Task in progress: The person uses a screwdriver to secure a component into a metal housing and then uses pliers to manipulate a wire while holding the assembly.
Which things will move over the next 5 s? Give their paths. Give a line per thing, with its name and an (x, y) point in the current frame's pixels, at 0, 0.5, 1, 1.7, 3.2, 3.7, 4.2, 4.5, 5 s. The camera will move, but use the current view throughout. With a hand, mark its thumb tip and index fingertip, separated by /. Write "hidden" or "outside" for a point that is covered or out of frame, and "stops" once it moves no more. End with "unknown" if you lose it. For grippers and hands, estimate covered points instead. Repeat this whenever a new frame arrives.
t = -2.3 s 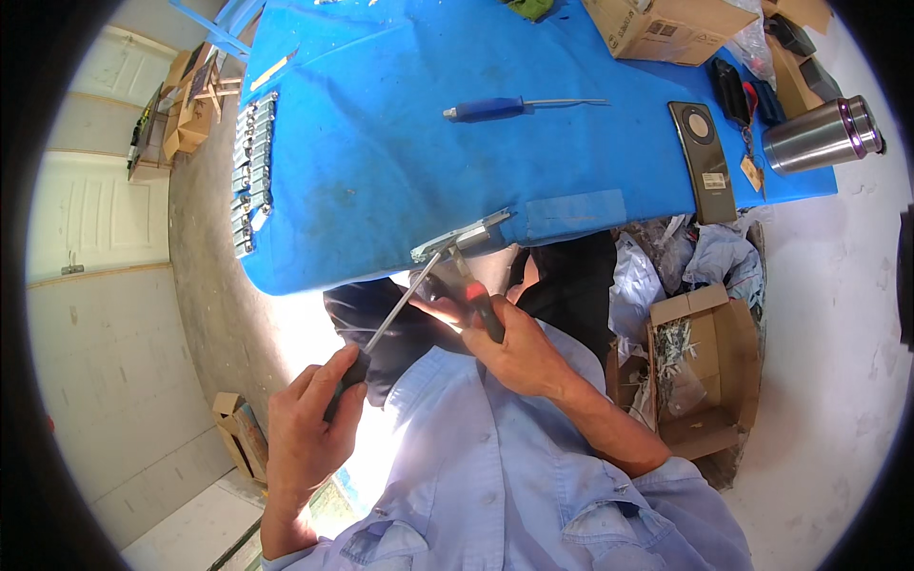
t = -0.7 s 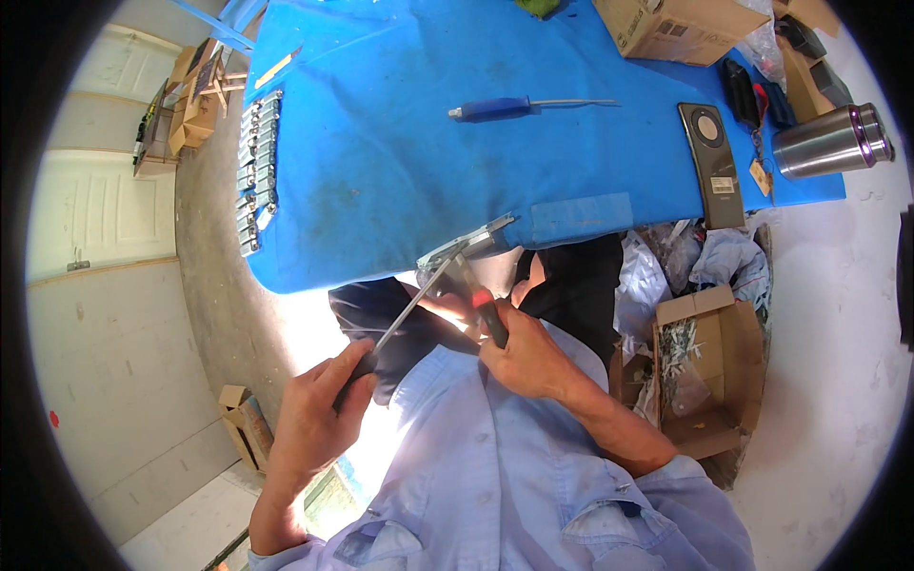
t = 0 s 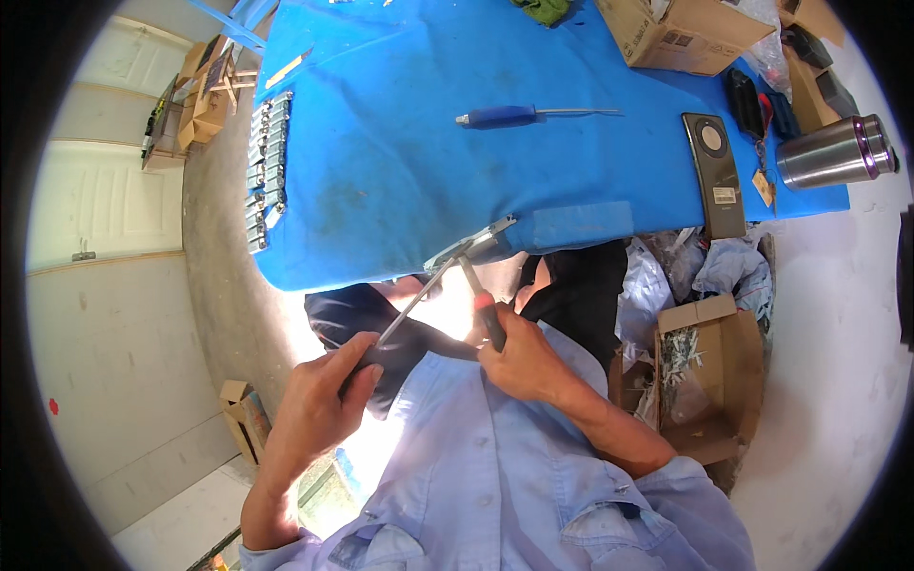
left hand: (373, 373)/(373, 336) (372, 370)/(370, 326) (376, 365)/(375, 333) (373, 381)/(368, 342) (372, 360)/(369, 326) (372, 347)/(380, 341) (376, 364)/(371, 329) (374, 355)/(373, 329) (377, 352)/(368, 321)

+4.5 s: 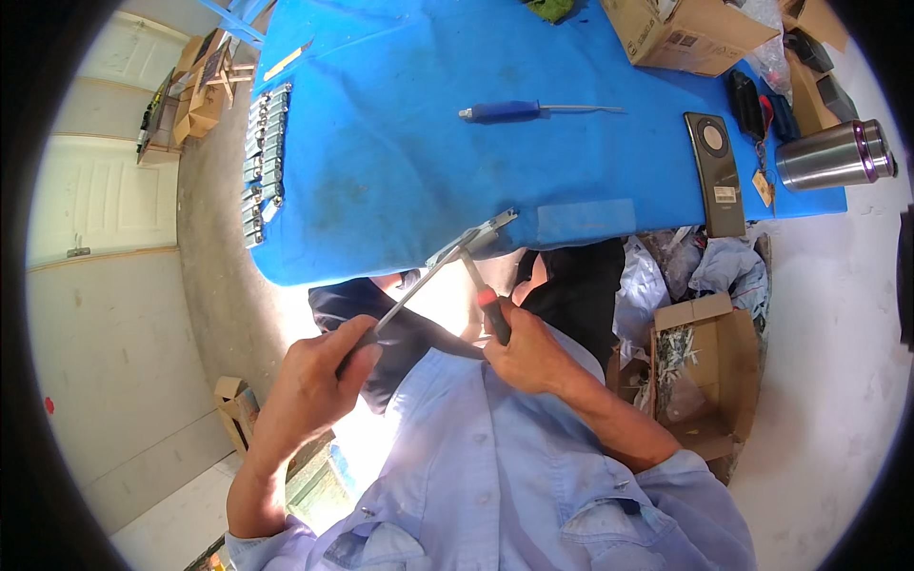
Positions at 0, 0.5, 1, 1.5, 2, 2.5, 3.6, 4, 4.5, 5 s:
screwdriver with dark green handle: (384, 321) (383, 320) (392, 324) (395, 312) (403, 312) (389, 329) (384, 330) (370, 304) (376, 277) (398, 319)
red and black pliers: (488, 301) (489, 297) (485, 301) (490, 300) (490, 293) (488, 291) (499, 295) (504, 297) stops
left hand: (374, 352)/(373, 325) (377, 349)/(368, 316) (384, 357)/(375, 331) (380, 341)/(377, 324) (375, 314)/(400, 327) (380, 348)/(388, 339) (381, 363)/(373, 329) (366, 327)/(345, 313) (365, 302)/(341, 298) (380, 356)/(369, 324)
right hand: (489, 342)/(492, 326) (488, 340)/(489, 327) (485, 342)/(488, 322) (491, 344)/(490, 326) (490, 338)/(488, 325) (484, 340)/(483, 326) (486, 338)/(496, 328) (507, 340)/(503, 326) (519, 337)/(516, 322) (508, 341)/(505, 323)

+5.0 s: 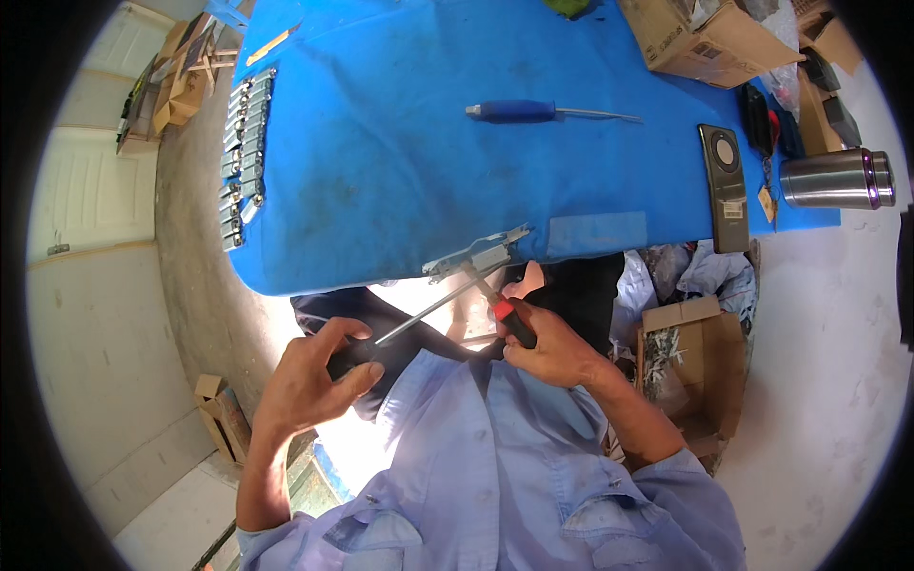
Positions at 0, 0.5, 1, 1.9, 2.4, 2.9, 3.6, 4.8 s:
screwdriver with dark green handle: (393, 334) (363, 335) (360, 316) (367, 285) (332, 246) (347, 211) stops
red and black pliers: (504, 310) (503, 309) (506, 311) (514, 312) (501, 308) (497, 317) (473, 332) (625, 346)
flat metal bracket housing: (476, 253) (473, 246) (474, 259) (476, 274) (458, 264) (457, 251) (425, 271) (647, 272)
small silver motor: (491, 258) (488, 253) (488, 263) (491, 279) (469, 267) (466, 258) hidden (396, 329)
left hand: (373, 372)/(359, 337) (351, 367)/(341, 338) (358, 330)/(316, 332) (364, 291)/(311, 293) (336, 260)/(306, 274) (355, 254)/(337, 224) (420, 306)/(407, 286) (381, 334)/(409, 304)
right hand: (506, 353)/(503, 334) (510, 347)/(491, 324) (517, 348)/(503, 317) (520, 343)/(508, 320) (510, 350)/(497, 324) (506, 351)/(507, 326) (479, 358)/(497, 332) (593, 375)/(594, 345)

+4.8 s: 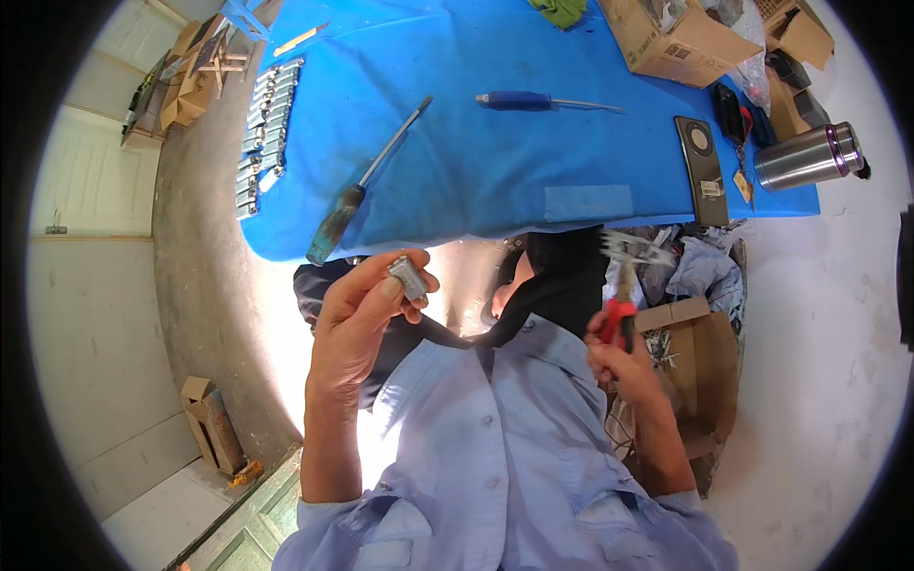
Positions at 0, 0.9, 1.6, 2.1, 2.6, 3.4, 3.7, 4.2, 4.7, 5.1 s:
red and black pliers: (620, 314) (681, 402) (615, 328) (504, 206) (496, 141) stops
small silver motor: (407, 278) (442, 276) (429, 278) (413, 294) (413, 299) (421, 298) (427, 300) (433, 299) (439, 299) (446, 293)
left hand: (393, 280)/(420, 258) (438, 279)/(448, 255) (428, 278)/(428, 264) (428, 313)/(415, 295) (423, 317)/(416, 284) (425, 320)/(407, 281) (429, 320)/(409, 294) (433, 321)/(423, 309) (438, 327)/(422, 295) (435, 341)/(413, 288)
right hand: (590, 351)/(589, 323) (687, 389)/(680, 393) (599, 346)/(610, 336) (501, 243)/(526, 198) (508, 167)/(530, 130) (441, 320)/(425, 281) (441, 320)/(431, 285) (443, 322)/(435, 287) (444, 323)/(438, 285) (449, 316)/(447, 280)

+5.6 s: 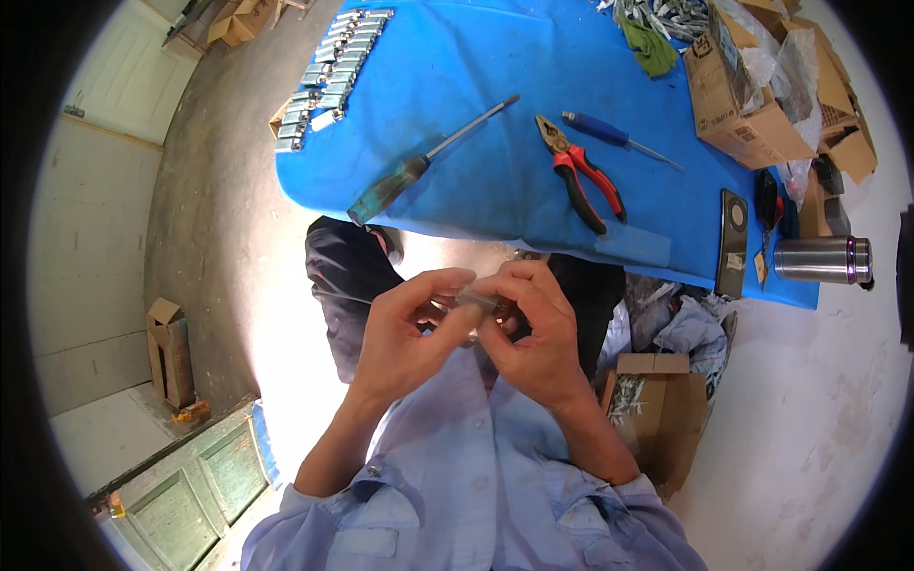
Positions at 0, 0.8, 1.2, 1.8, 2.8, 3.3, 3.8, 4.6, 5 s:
small silver motor: (476, 300) (469, 309) (473, 313) (476, 310) (318, 148) (320, 138) hidden hidden (291, 143)
small silver motor: (324, 120) (324, 120) (324, 120) (324, 120) (324, 120) (324, 120) (324, 119) (314, 128) (313, 135)
left hand: (473, 312)/(468, 277) (465, 323)/(458, 302) (469, 332)/(460, 301) (470, 327)/(472, 304) (316, 162)/(314, 144) (315, 154)/(316, 132) (333, 131)/(305, 138) (336, 127)/(310, 126) (288, 131)/(277, 128)
right hand: (482, 316)/(483, 286) (479, 326)/(477, 299) (480, 333)/(479, 295) (489, 325)/(487, 287) (657, 197)/(663, 188) unknown

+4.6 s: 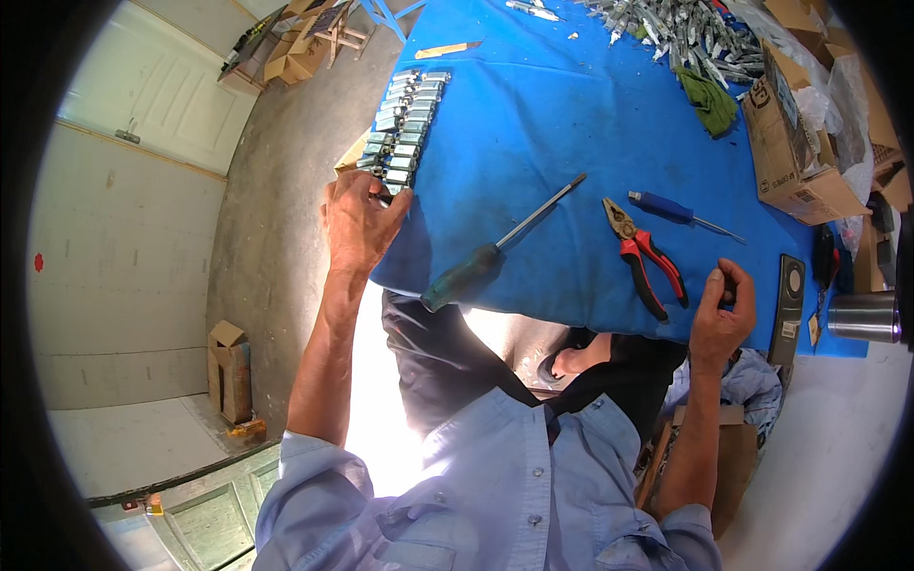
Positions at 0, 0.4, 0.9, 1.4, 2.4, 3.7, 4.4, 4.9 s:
left hand: (404, 198)/(378, 195) (356, 202)/(345, 197) (385, 219)/(375, 207) (352, 210)/(332, 196) (353, 147)/(356, 144) (365, 90)/(371, 104) (401, 61)/(404, 75) (439, 71)/(436, 77)

